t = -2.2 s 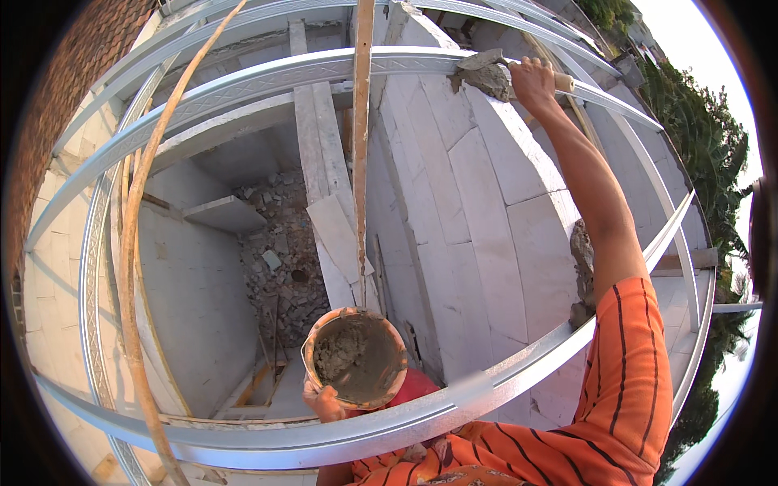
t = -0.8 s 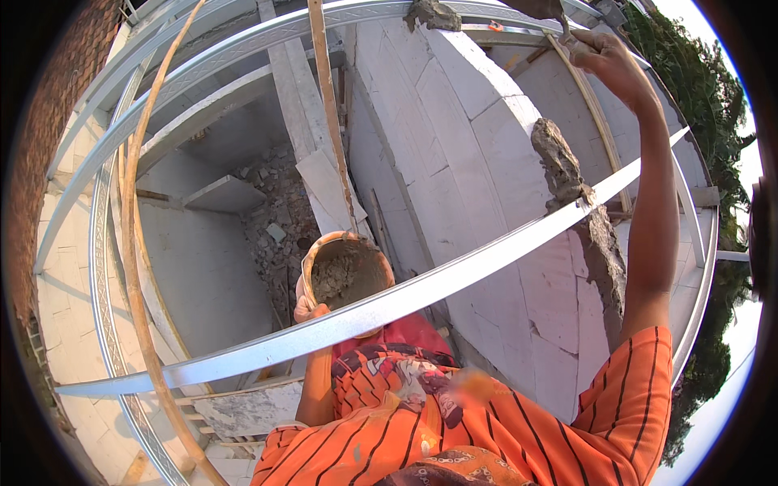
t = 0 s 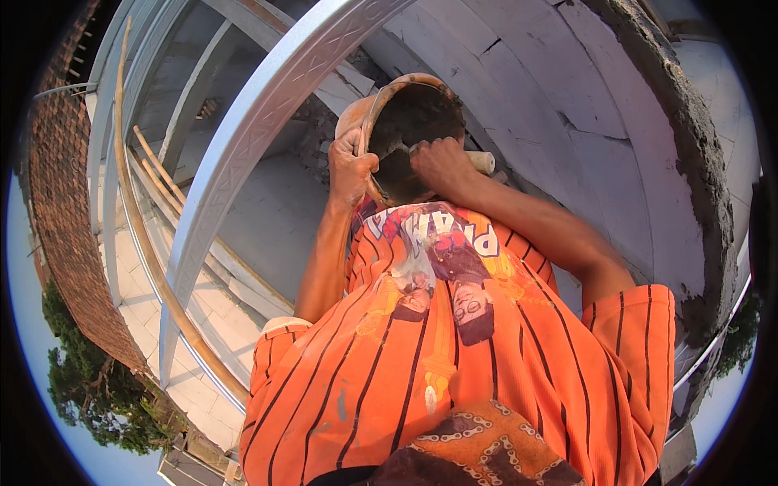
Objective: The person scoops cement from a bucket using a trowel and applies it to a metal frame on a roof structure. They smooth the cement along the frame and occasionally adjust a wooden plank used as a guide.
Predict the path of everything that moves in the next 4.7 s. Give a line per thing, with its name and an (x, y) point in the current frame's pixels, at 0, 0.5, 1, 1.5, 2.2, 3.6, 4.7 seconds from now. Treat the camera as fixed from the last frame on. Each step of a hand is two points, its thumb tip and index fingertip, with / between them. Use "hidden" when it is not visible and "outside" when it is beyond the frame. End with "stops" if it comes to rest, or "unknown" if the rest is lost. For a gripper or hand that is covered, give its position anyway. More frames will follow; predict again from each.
orange cement bucket: (401, 136) (396, 133) (385, 127) (389, 127) (376, 125) (349, 167) (342, 149)
trowel with wooden handle: (410, 158) (431, 151) (434, 130) (409, 153) (443, 138) outside hidden
left hand: (373, 161)/(363, 159) (375, 164)/(372, 159) (368, 158)/(362, 160) (383, 159)/(370, 162) (351, 152)/(340, 123) (335, 205)/(325, 193) (314, 171)/(313, 167)
right hand: (426, 164)/(429, 163) (451, 161)/(451, 154) (460, 146)/(462, 138) (419, 161)/(424, 159) (487, 161)/(497, 171) outside unknown

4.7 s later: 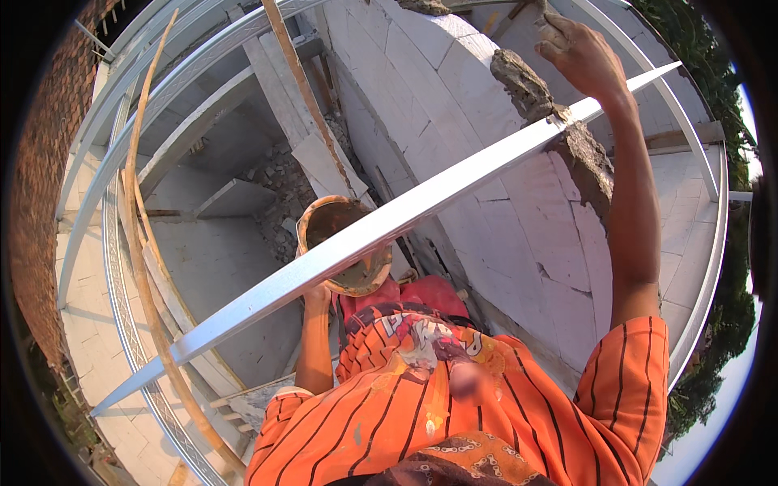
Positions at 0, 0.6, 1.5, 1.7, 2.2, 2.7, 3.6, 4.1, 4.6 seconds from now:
orange cement bucket: (344, 243) (400, 252) (388, 235) (391, 248) (388, 246) (379, 242) (409, 222) (438, 230) (447, 228)
trowel with wooden handle: (543, 12) (408, 252) (389, 227) (386, 262) (399, 238) (417, 218) (408, 238) (428, 247) (420, 239)
left hand: (314, 255)/(314, 252) (359, 257)/(370, 240) (357, 239)/(355, 232) (359, 248)/(363, 238) (361, 257)/(362, 248) (366, 257)/(364, 253) (368, 224)/(355, 228) (428, 239)/(417, 237) (410, 232)/(413, 222)
right hand: (547, 47)/(554, 25) (423, 269)/(426, 261) (410, 255)/(414, 254) (405, 269)/(408, 268) (418, 263)/(419, 259) (416, 233)/(418, 224) (421, 244)/(426, 238) (433, 250)/(428, 245) (428, 258)/(425, 270)

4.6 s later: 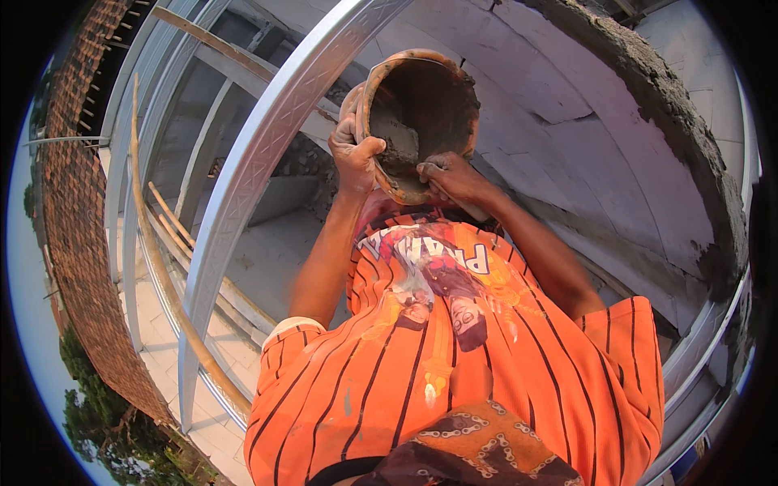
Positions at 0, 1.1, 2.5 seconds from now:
orange cement bucket: (413, 124) (406, 168) (396, 160)
trowel with wooden handle: (405, 152) outside outside
left hand: (374, 145)/(371, 133) (371, 182)/(360, 172) (358, 169)/(350, 168)
right hand: (420, 168)/(426, 183) outside (545, 16)/outside

